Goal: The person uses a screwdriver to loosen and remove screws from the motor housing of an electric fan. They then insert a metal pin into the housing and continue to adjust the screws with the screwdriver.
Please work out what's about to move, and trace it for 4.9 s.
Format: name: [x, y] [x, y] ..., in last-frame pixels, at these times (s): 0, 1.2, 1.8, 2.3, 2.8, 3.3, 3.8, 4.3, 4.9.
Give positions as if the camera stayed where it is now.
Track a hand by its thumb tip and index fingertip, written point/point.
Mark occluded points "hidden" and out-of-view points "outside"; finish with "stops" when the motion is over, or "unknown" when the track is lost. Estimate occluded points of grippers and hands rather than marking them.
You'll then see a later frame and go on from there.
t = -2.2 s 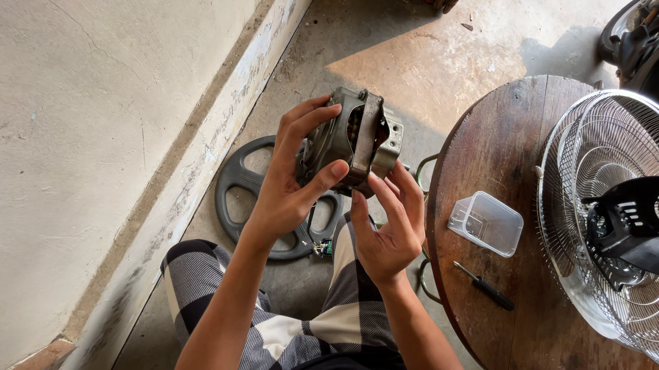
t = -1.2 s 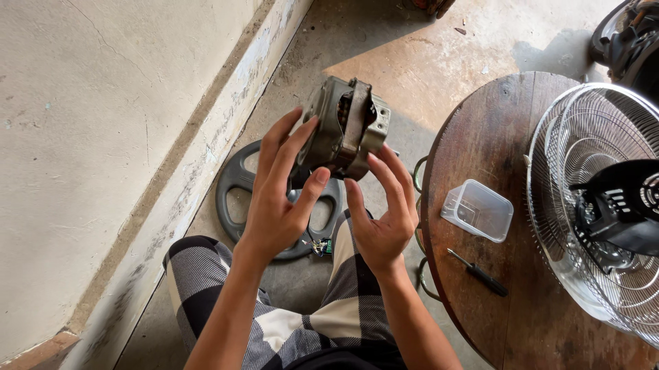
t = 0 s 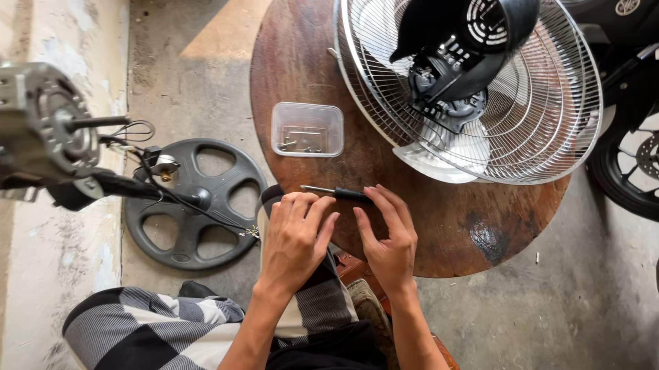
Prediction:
black-handled screwdriver: [341, 193] [316, 221] [267, 233] [209, 143] [195, 126] [206, 127] [211, 121] [214, 128] [213, 129]
metal fan motor: [36, 128] [36, 128] [36, 128] [36, 128] [34, 128] [32, 122] [49, 121] [45, 120] [54, 120]
left hand: [335, 217]/[331, 199] [274, 231]/[273, 216] [174, 251]/[175, 247] [37, 186]/outside [68, 176]/[22, 146] [32, 161]/[20, 144] [48, 155]/[34, 142] [44, 154]/[31, 142] [60, 159]/[43, 143]
right hand: [358, 210]/[368, 190] [332, 234]/[330, 218] [247, 252]/[242, 240] [163, 171]/[157, 148] [140, 144]/[135, 122] [156, 143]/[150, 121] [166, 134]/[154, 113] [170, 142]/[159, 119] [172, 144]/[159, 122]

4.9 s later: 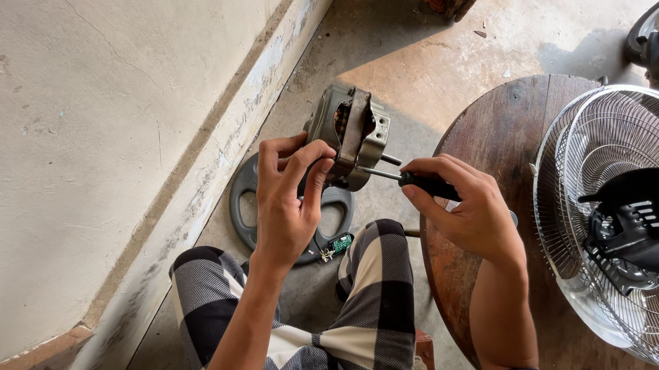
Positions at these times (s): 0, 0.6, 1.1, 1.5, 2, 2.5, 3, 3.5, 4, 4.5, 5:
black-handled screwdriver: [408, 179] [407, 178] [407, 174] [406, 173] [405, 178] [399, 178] [402, 177] [401, 174] [393, 169] stops
left hand: [330, 164]/[332, 150] [331, 163]/[332, 148] [332, 163]/[331, 150] [333, 163]/[332, 150] [334, 166]/[335, 152] [325, 164]/[325, 147] [329, 166]/[331, 154] [329, 167]/[326, 153] [313, 154]/[322, 144] stops
right hand: [407, 190]/[407, 170] [401, 191]/[406, 167] [399, 182]/[404, 162] [399, 181]/[399, 160] [403, 179]/[396, 171] [388, 201]/[391, 168] [393, 188]/[398, 168] [393, 186]/[394, 167] [383, 183]/[393, 160] [387, 177]/[392, 167] [390, 175]/[385, 175]

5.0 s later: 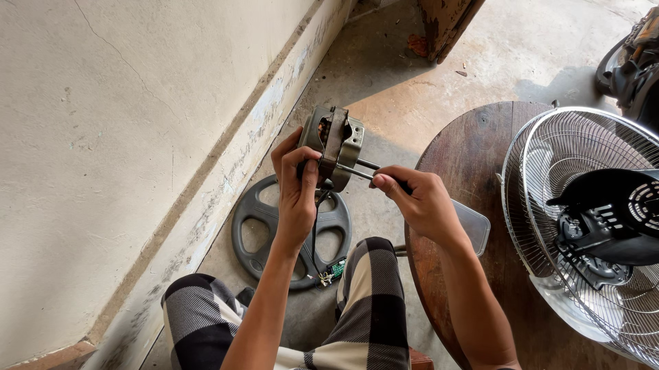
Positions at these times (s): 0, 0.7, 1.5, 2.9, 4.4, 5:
left hand: [310, 162]/[319, 154] [331, 173]/[319, 154] [332, 176]/[317, 154] [336, 180]/[321, 155] [342, 180]/[324, 154] [344, 181]/[326, 156]
right hand: [377, 180]/[373, 182] [363, 196]/[376, 180] [367, 192]/[371, 178] [380, 172]/[374, 202] [377, 190]/[375, 176] [381, 181]/[374, 193]

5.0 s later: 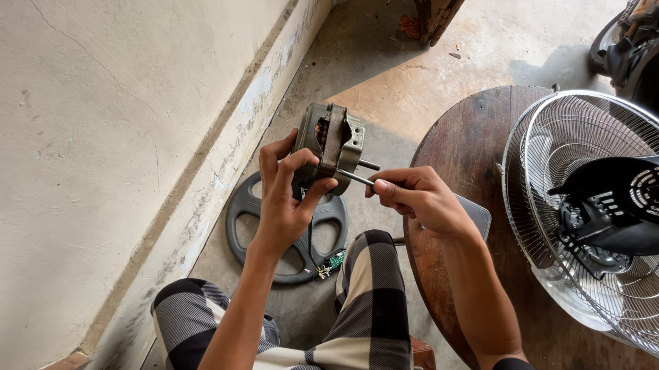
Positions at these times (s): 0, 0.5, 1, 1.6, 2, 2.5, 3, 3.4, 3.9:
right hand: [376, 182]/[368, 193] [373, 197]/[369, 197] [373, 194]/[381, 181] [376, 192]/[376, 184] [378, 184]/[373, 183] [380, 177]/[376, 193] [362, 204]/[371, 182] [365, 193]/[375, 177] [368, 190]/[372, 181]

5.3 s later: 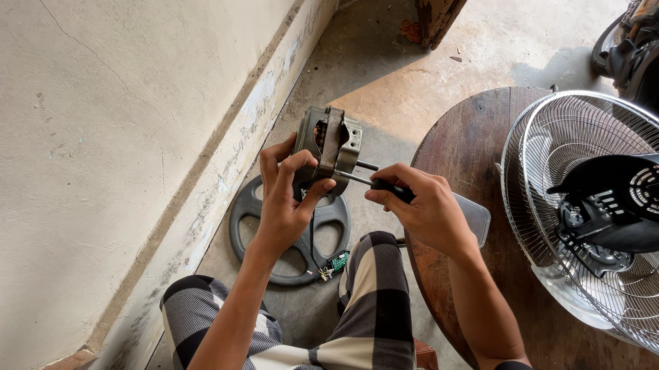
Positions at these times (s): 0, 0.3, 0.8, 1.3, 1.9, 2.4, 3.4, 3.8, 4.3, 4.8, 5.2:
left hand: [333, 184]/[317, 160] [334, 184]/[316, 160] [335, 184]/[317, 161] [335, 186]/[317, 161] [336, 188]/[317, 163] [335, 183]/[315, 159] [338, 187]/[319, 162] [336, 185]/[318, 160] [296, 169]/[273, 131] [309, 165]/[300, 120] [315, 162]/[294, 122]
right hand: [369, 197]/[371, 180] [371, 195]/[373, 182] [373, 190]/[373, 182] [374, 184]/[372, 185] [367, 194]/[367, 194] [368, 192]/[374, 177] [375, 180]/[371, 197] [369, 205]/[370, 187] [369, 196]/[369, 181] [362, 203]/[370, 185] [369, 186]/[377, 168]

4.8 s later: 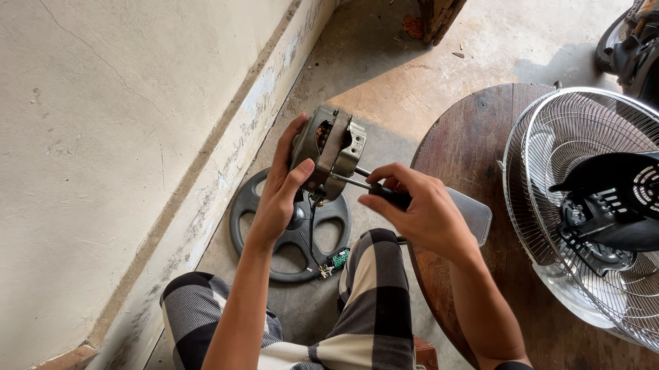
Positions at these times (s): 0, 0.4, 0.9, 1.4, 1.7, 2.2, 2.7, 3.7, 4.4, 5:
black-handled screwdriver: [375, 189] [382, 172] [383, 174] [384, 179] [383, 179] stops
right hand: [363, 202]/[371, 184] [370, 184]/[379, 166] [374, 185]/[376, 169] [377, 188]/[377, 175] [379, 185]/[378, 177] [380, 187]/[377, 184] [381, 177]/[374, 193] [371, 193]/[380, 175] [370, 191]/[372, 179] [373, 193]/[374, 185]

